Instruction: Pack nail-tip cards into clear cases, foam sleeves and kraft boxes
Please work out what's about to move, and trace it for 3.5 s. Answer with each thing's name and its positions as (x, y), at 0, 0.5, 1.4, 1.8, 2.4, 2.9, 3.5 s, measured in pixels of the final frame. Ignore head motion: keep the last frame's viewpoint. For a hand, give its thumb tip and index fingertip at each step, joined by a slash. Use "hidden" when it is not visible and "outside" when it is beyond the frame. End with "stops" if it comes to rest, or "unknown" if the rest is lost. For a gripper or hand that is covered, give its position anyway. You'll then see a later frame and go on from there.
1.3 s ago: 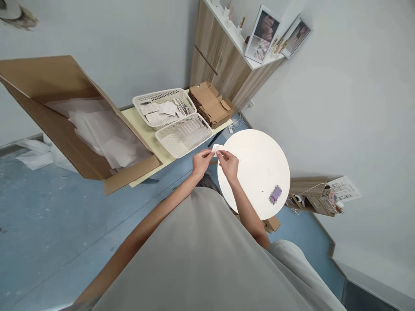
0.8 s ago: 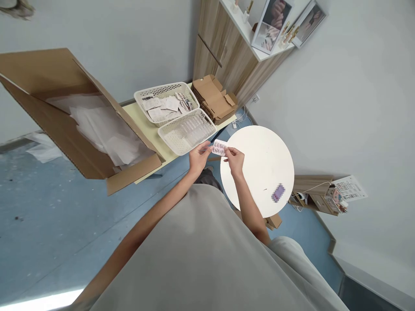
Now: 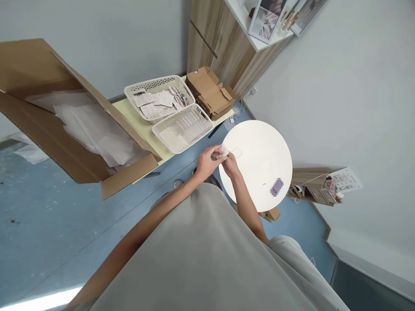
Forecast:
nail-tip card: (223, 151) (232, 161) (226, 162) (227, 162) stops
left hand: (225, 157)/(223, 146) (234, 161)/(232, 158) (224, 160)/(225, 155) (226, 155)/(228, 149) (233, 155)/(232, 150) (233, 156)/(230, 152) (223, 165)/(221, 166)
right hand: (218, 155)/(216, 151) (231, 160)/(229, 160) (228, 163)/(228, 165) (233, 162)/(233, 164) (234, 161)/(235, 159) (237, 166)/(236, 162) (233, 170)/(230, 171)

